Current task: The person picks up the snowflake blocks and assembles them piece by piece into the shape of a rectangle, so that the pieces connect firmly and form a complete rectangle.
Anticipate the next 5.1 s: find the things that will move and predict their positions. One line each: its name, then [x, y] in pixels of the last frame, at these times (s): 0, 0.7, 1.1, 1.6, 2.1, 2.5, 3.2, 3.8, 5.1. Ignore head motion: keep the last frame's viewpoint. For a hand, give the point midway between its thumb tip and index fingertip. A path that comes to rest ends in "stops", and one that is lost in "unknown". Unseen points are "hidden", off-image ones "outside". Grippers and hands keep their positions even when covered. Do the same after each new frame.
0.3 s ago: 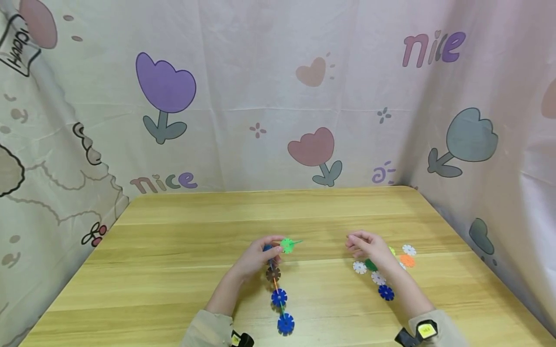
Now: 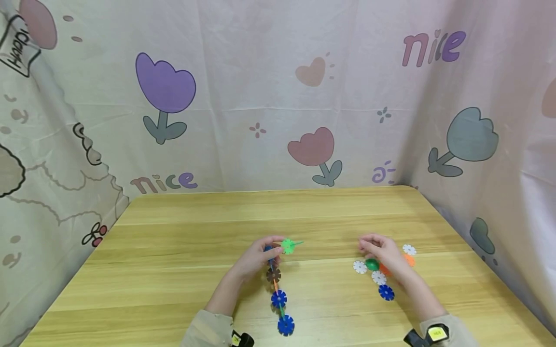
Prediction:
white snowflake block: [360, 267] [359, 267] [358, 267] [352, 260] [326, 245] [311, 238] [308, 240] stops
right hand: [356, 244] [354, 264] [354, 269] [348, 260] [321, 247] [306, 240] [301, 241] stops

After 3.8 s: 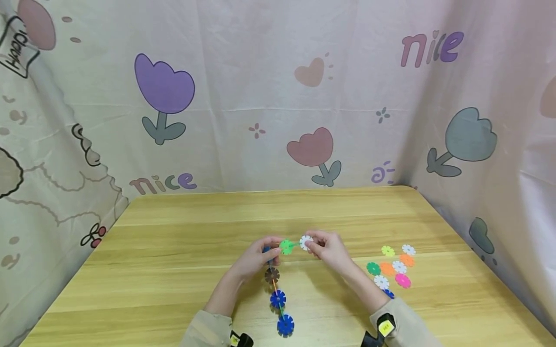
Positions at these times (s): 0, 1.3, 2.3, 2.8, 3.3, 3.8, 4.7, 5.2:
multicolored snowflake block assembly: [274, 278] [273, 280] [280, 283] [277, 288] [278, 294] [279, 292] [280, 290] [280, 287]
white snowflake block: [306, 242] [306, 245] [302, 241] [294, 243] [286, 244] [284, 243] [280, 242] [275, 239]
right hand: [300, 241] [299, 245] [299, 242] [292, 244] [286, 245] [298, 243] [354, 248] [366, 266]

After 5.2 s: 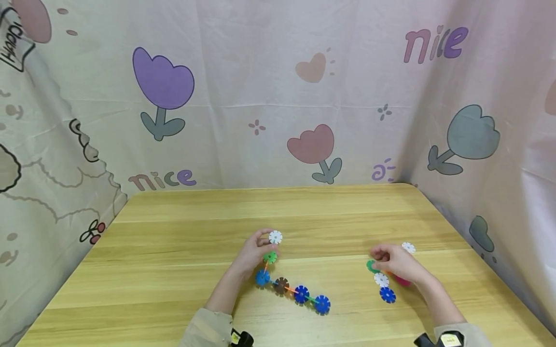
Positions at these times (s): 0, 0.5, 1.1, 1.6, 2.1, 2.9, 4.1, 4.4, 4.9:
dark green snowflake block: [373, 266] [372, 267] [348, 247] [306, 238] [287, 235] [282, 236] stops
right hand: [366, 264] [367, 270] [340, 249] [301, 238] [283, 235] [278, 239] stops

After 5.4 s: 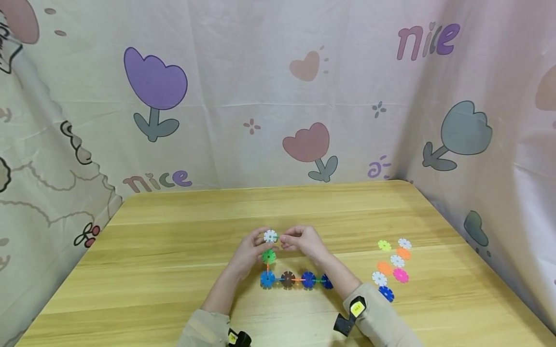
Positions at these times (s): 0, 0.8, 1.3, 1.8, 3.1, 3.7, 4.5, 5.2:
yellow snowflake block: [384, 246] [384, 246] [384, 246] hidden [383, 246] [356, 236] [306, 233] [290, 238]
right hand: [275, 239] [290, 237] [320, 240] [364, 235] [380, 247] [350, 239] [300, 235] [284, 240]

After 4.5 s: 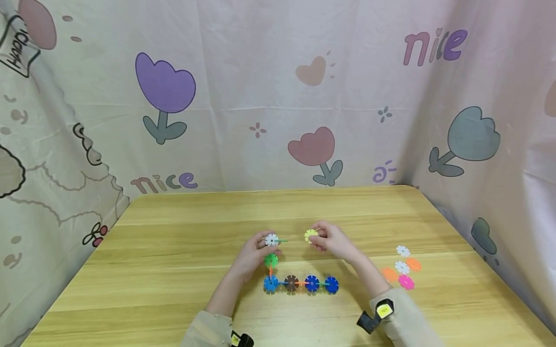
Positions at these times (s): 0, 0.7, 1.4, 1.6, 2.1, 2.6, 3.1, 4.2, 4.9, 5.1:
yellow snowflake block: [311, 236] [294, 241] [293, 241] [293, 241] [292, 241] [292, 241] [291, 240] [288, 242] stops
right hand: [304, 238] [288, 243] [287, 244] [287, 243] [286, 243] [285, 242] [283, 243] [280, 244] [308, 245] [328, 243]

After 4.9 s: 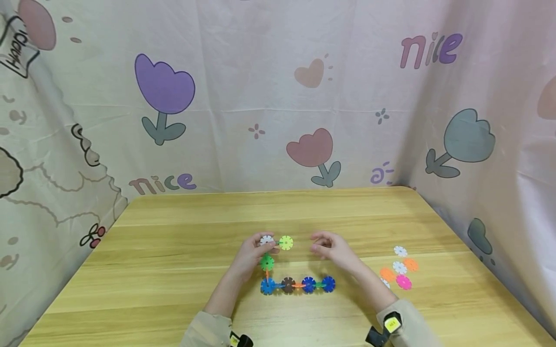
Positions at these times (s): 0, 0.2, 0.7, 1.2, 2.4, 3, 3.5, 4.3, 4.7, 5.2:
white snowflake block: [400, 252] [400, 252] [400, 251] [400, 251] [384, 240] [340, 234] [312, 235] [295, 240] stops
right hand: [307, 246] [327, 244] [379, 239] [400, 246] [379, 240] [335, 233] [307, 233] [293, 242] [290, 246] [289, 246]

